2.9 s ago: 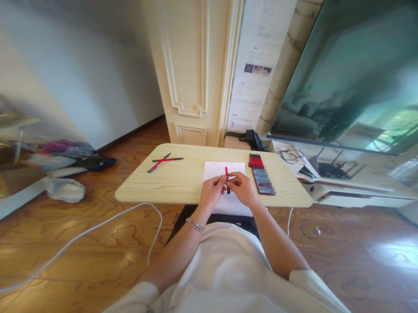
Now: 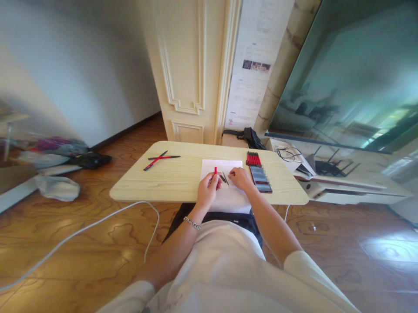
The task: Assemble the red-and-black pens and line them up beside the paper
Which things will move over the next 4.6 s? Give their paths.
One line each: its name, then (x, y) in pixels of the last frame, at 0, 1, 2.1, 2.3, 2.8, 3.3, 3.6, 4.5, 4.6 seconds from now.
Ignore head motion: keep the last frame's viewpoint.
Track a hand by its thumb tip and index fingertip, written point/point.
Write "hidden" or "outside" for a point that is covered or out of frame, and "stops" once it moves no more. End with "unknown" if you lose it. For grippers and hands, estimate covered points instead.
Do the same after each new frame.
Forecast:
thin pen refill: (226, 178) (226, 178) (226, 178) (226, 178) (226, 178) (230, 180) (234, 173) (231, 166) (231, 166)
left hand: (218, 174)/(221, 174) (225, 180)/(228, 182) (223, 178)/(226, 179) (223, 179)/(226, 179) (225, 179)/(226, 181) stops
right hand: (231, 174)/(231, 174) (227, 171)/(225, 169) (225, 173)/(228, 173) (227, 172)/(229, 174) (231, 172)/(230, 174) (231, 178)/(234, 179) (231, 170)/(231, 173) (238, 155)/(235, 157) (237, 155)/(235, 156)

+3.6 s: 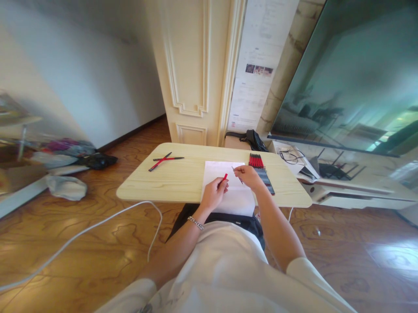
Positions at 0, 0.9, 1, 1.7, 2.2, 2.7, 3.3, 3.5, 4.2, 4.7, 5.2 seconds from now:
thin pen refill: (237, 175) (235, 168) (235, 168) (230, 171) (232, 170) (231, 172) (231, 172) (231, 172) (231, 172) (230, 173) (227, 169)
right hand: (234, 172)/(234, 175) (241, 157)/(238, 159) (240, 157)/(238, 158) (235, 160)/(233, 161) (245, 155)/(243, 155) (237, 166)/(237, 168) (240, 163)/(237, 162) (239, 164)/(236, 163) (238, 165)/(235, 164) (235, 167)/(231, 169) (233, 170)/(230, 170)

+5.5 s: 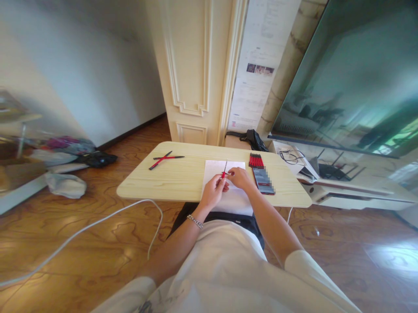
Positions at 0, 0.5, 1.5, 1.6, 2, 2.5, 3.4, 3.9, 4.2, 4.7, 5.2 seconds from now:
red-and-black pen (red barrel): (222, 178) (223, 179) (225, 179) (225, 179) (228, 178) (224, 179) (229, 183) stops
black pen grip section: (229, 174) (240, 157) (229, 168) (229, 167) (233, 167) (232, 166) (234, 172) (233, 174) stops
left hand: (226, 179)/(228, 177) (227, 181)/(229, 178) (228, 181)/(230, 180) (227, 180)/(230, 181) (230, 181)/(231, 184) (229, 180)/(227, 181) (233, 185)/(232, 186) stops
right hand: (228, 175)/(228, 173) (240, 158)/(239, 155) (229, 169)/(228, 167) (229, 170)/(228, 169) (231, 171)/(229, 170) (226, 170)/(230, 173) (232, 169)/(234, 171) (236, 168)/(232, 169) (233, 170)/(235, 176) (235, 170)/(236, 174) (236, 169)/(233, 172)

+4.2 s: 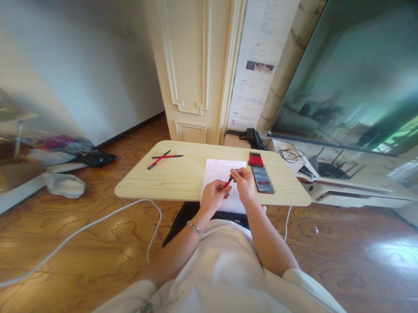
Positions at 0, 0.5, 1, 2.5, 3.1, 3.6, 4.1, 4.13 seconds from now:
red-and-black pen (red barrel): (227, 183) (227, 183) (226, 182) (249, 177) (255, 172) (235, 169) (230, 169) (230, 169)
black pen grip section: (232, 177) (232, 176) (232, 176) (242, 186) (247, 176) (223, 169) (221, 172) (221, 172)
left hand: (233, 187)/(230, 187) (232, 185)/(230, 185) (232, 185)/(230, 184) (221, 177)/(219, 176) (223, 186)/(224, 183) (224, 188)/(223, 189) (223, 188)/(222, 184) (223, 188)/(222, 184)
right hand: (232, 169)/(234, 175) (234, 169)/(235, 173) (235, 169)/(231, 172) (263, 161)/(254, 170) (267, 159)/(258, 167) (229, 165)/(231, 169) (223, 171)/(223, 174) (223, 171)/(223, 174)

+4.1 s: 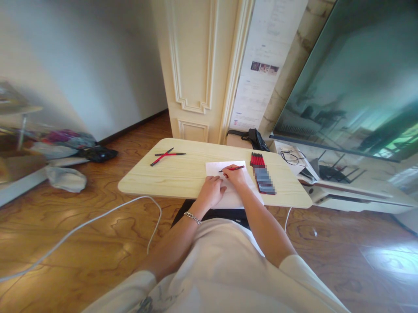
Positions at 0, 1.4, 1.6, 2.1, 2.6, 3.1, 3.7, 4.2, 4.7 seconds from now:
red-and-black pen (red barrel): (233, 169) (257, 164) (267, 161) (270, 161) (272, 161) (268, 163) (264, 160) stops
black pen grip section: (223, 171) (250, 173) (259, 170) (263, 162) (266, 157) (266, 158) hidden hidden hidden
left hand: (225, 187)/(224, 183) (224, 187)/(224, 184) (224, 186)/(224, 183) (224, 186)/(224, 182) (224, 186)/(224, 182) (225, 186)/(225, 183) (224, 184)/(224, 181) (181, 157)/(182, 159) (168, 156)/(170, 156)
right hand: (225, 171)/(225, 173) (260, 151)/(253, 155) (280, 148)/(267, 158) unknown

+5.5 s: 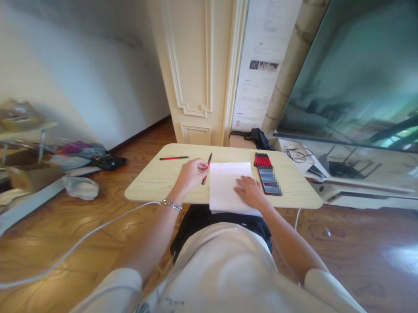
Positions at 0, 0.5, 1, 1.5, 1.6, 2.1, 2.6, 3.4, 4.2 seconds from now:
red-and-black pen: (207, 169) (230, 186) (230, 187) (235, 185) (237, 185) (230, 184) (232, 185) (232, 191) (232, 191)
left hand: (208, 170)/(207, 167) (234, 188)/(232, 189) (226, 187)/(225, 190) (224, 187)/(225, 189) (225, 187)/(225, 189) (235, 180)/(233, 183) (236, 181)/(235, 190) (235, 184)/(238, 188) (236, 184)/(236, 184)
right hand: (236, 188)/(237, 181) (240, 186)/(239, 182) (241, 181)/(238, 180) (229, 177)/(233, 179) (231, 176)/(234, 181) (233, 171)/(228, 173) (238, 167)/(232, 171) (234, 171)/(234, 175) (236, 172)/(232, 173)

